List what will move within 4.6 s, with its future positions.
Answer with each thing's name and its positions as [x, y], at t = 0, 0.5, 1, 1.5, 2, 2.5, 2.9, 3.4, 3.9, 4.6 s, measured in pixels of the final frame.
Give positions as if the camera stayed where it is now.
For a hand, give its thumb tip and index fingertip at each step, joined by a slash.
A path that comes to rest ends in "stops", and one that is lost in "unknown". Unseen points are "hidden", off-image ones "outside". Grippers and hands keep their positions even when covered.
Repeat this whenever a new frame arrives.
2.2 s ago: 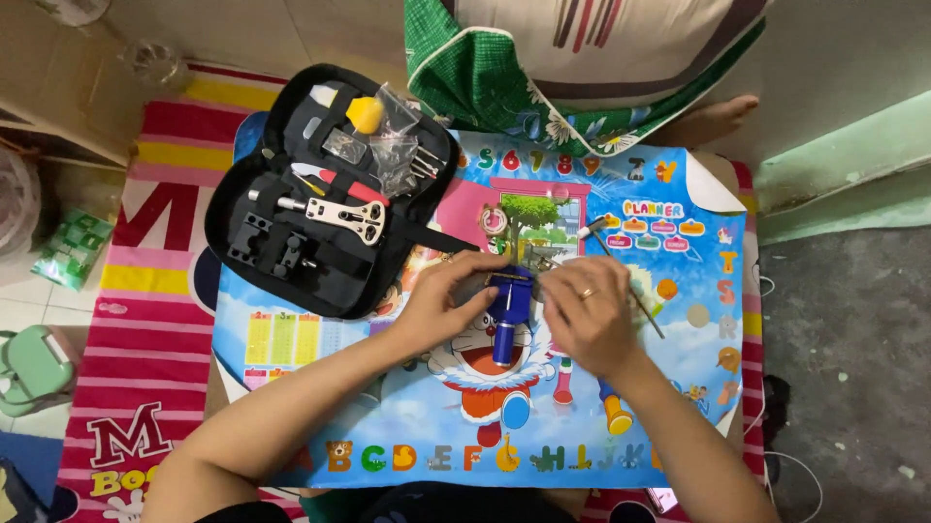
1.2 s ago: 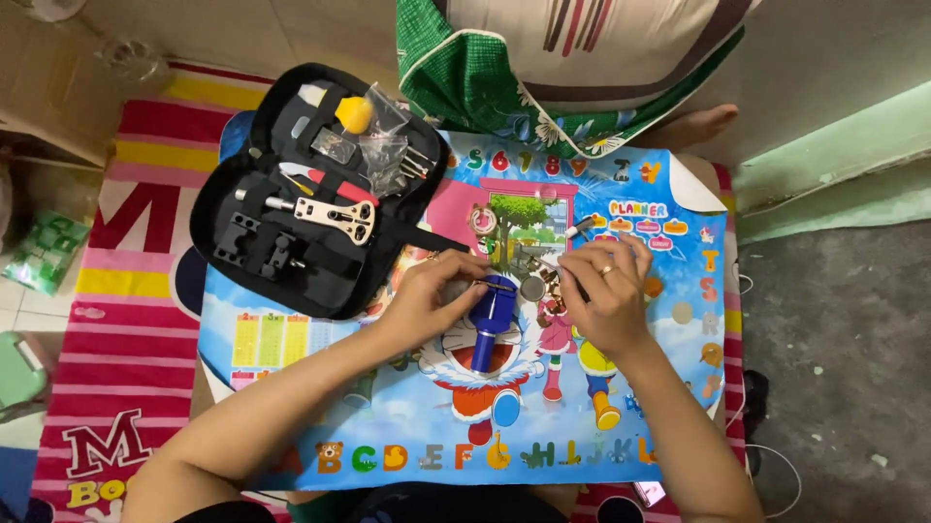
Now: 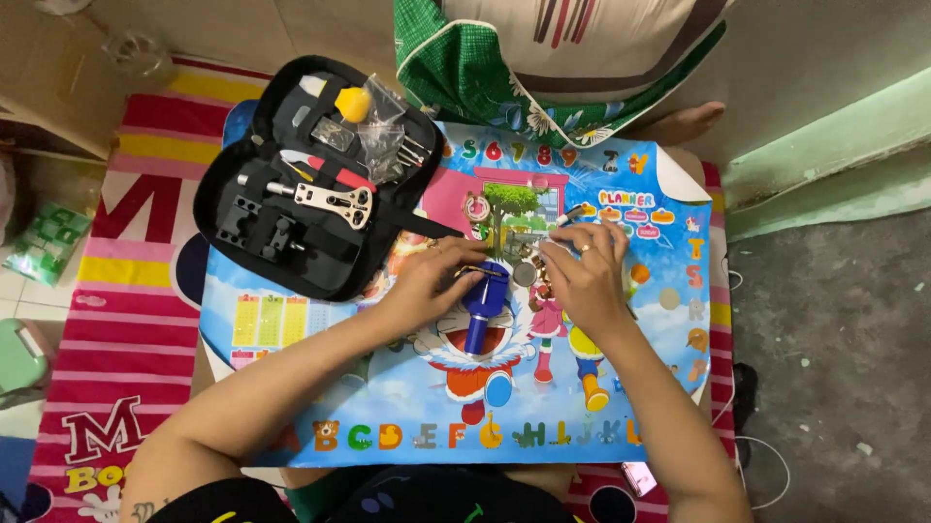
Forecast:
right hand: [544, 248]/[544, 250] [557, 246]/[553, 249] [516, 278]/[513, 255] [521, 269]/[520, 264] [507, 277]/[505, 273] [497, 292]/[492, 289] [496, 291]/[490, 286] [498, 292]/[492, 286] [500, 291]/[492, 288] [494, 278]/[489, 276]

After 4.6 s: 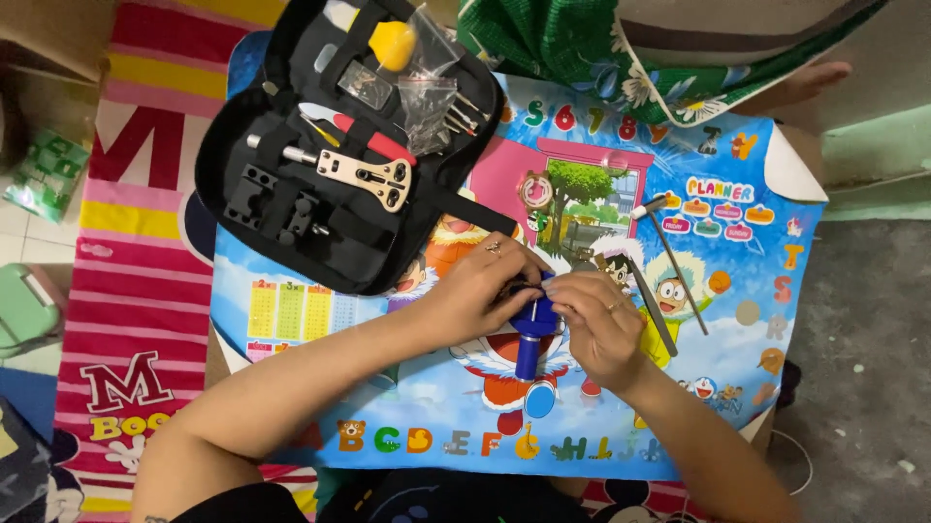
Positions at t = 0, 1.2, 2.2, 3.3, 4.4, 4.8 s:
small watchmaker's hammer: [676, 269] [676, 269] [676, 269] [654, 231] [618, 293] [613, 291]
metal link watch band: [527, 286] [545, 290] [543, 297] stops
left hand: [538, 291]/[533, 283] [546, 295]/[547, 281] [556, 298]/[551, 294] [561, 305]/[550, 301] [550, 299]/[542, 296] [553, 301]/[543, 300]
right hand: [557, 303]/[549, 297] [579, 297]/[564, 298] [562, 305]/[560, 307] [671, 265]/[666, 250] [649, 310]/[635, 306] [644, 307]/[634, 303]

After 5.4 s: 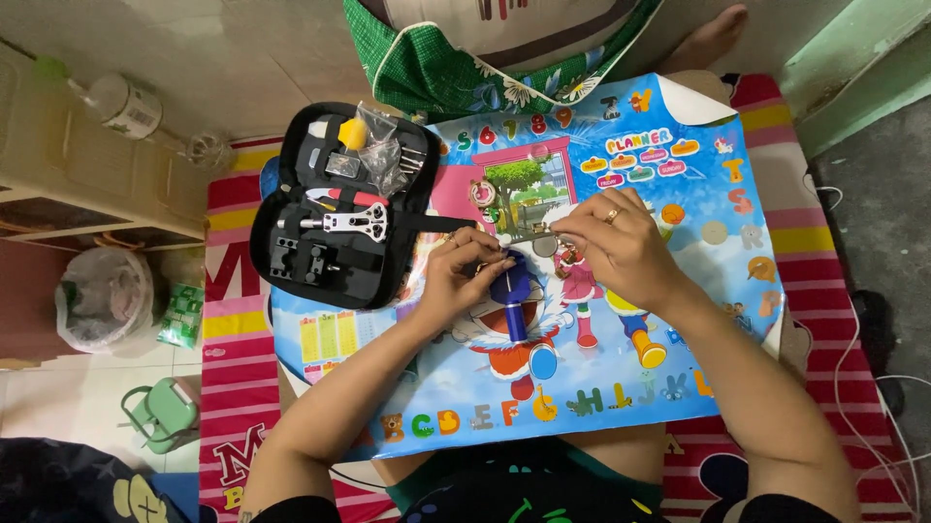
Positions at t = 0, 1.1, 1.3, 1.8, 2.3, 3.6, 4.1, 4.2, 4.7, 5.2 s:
small watchmaker's hammer: [556, 234] [555, 242] [557, 230] [561, 220] [611, 203] [611, 213] stops
left hand: [510, 262]/[497, 262] [514, 264]/[503, 264] [511, 264]/[501, 263] [509, 262]/[501, 260] [511, 258]/[502, 260] [519, 268]/[512, 263] [520, 269]/[513, 268] [518, 267]/[514, 267] [512, 265]/[509, 263] [515, 268]/[517, 260]
right hand: [568, 229]/[556, 230] [563, 235]/[549, 240] [570, 229]/[557, 232] [576, 218]/[564, 218] [587, 196]/[581, 193] [525, 250]/[510, 250] [523, 251]/[511, 249] [532, 241]/[522, 237] [526, 250]/[518, 244] [526, 250]/[521, 246]

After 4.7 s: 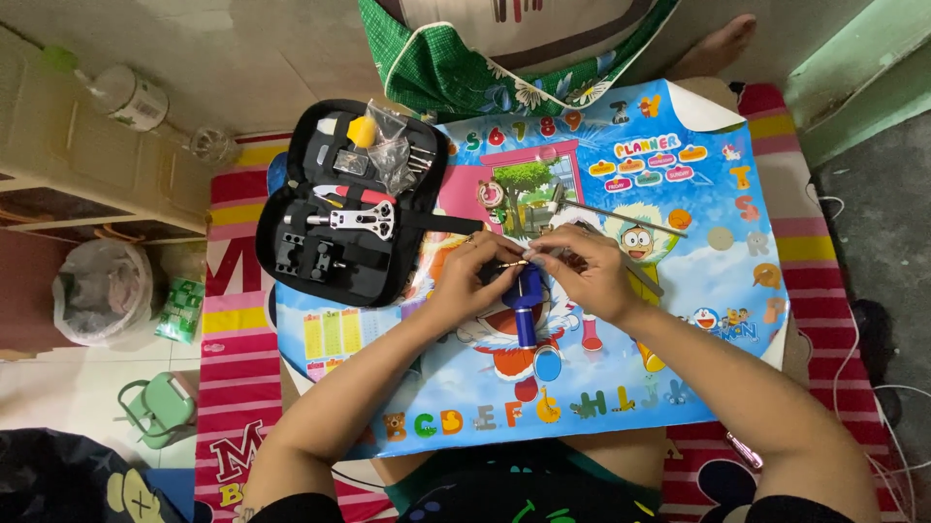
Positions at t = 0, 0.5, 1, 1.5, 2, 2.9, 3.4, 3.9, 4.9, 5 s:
small watchmaker's hammer: [621, 218] [621, 218] [621, 218] [621, 218] [621, 218] [606, 212] [601, 187] [581, 233] [575, 240] [580, 243]
left hand: [520, 266]/[517, 264] [522, 269]/[525, 261] [520, 269]/[522, 259] [519, 271]/[523, 251] [510, 260]/[514, 244] [518, 258]/[522, 251] stops
right hand: [536, 251]/[528, 245] [535, 252]/[530, 247] [531, 254]/[527, 249] [524, 256]/[520, 256] [522, 254]/[517, 259] [618, 216]/[608, 199] [620, 193]/[611, 190] [591, 231]/[584, 231] [587, 236]/[575, 238] [586, 239]/[577, 238]

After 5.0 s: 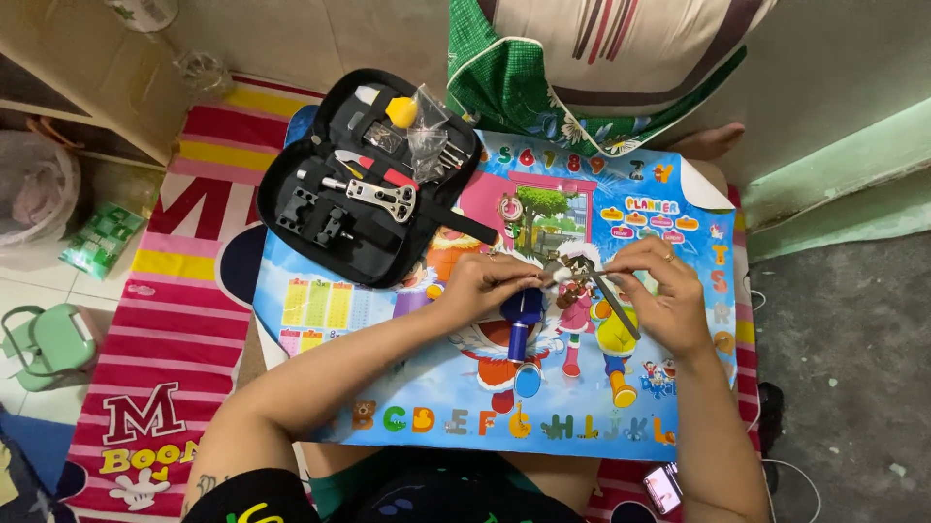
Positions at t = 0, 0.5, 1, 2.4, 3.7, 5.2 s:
small watchmaker's hammer: [604, 273] [604, 265] [631, 228] [616, 248] stops
metal link watch band: [525, 280] [525, 279] [525, 279] [530, 282] [534, 257] [526, 286]
left hand: [538, 280]/[546, 272] [535, 283]/[541, 274] [539, 282]/[544, 274] [539, 290]/[541, 283] [522, 260]/[530, 235] [526, 290]/[526, 284]
right hand: [609, 271]/[604, 268] [617, 265]/[608, 263] [638, 230]/[634, 229] [570, 275]/[562, 274] [565, 267]/[561, 264] [543, 284]/[535, 284]

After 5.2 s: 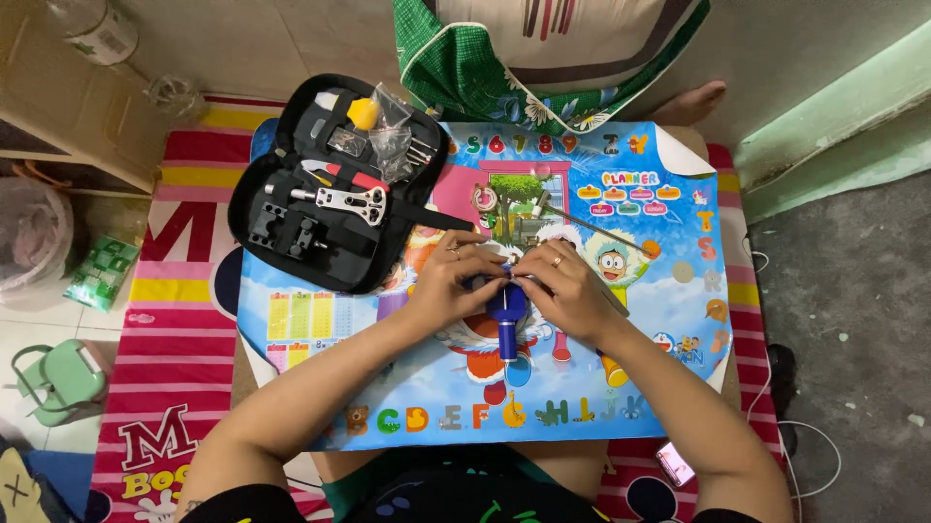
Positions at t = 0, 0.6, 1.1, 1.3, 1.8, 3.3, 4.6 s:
right hand: [518, 273]/[510, 274] [521, 270]/[515, 267] [517, 270]/[514, 268] [516, 270]/[512, 270] [519, 269]/[513, 268] [512, 267]/[506, 268] [600, 235]/[579, 213]

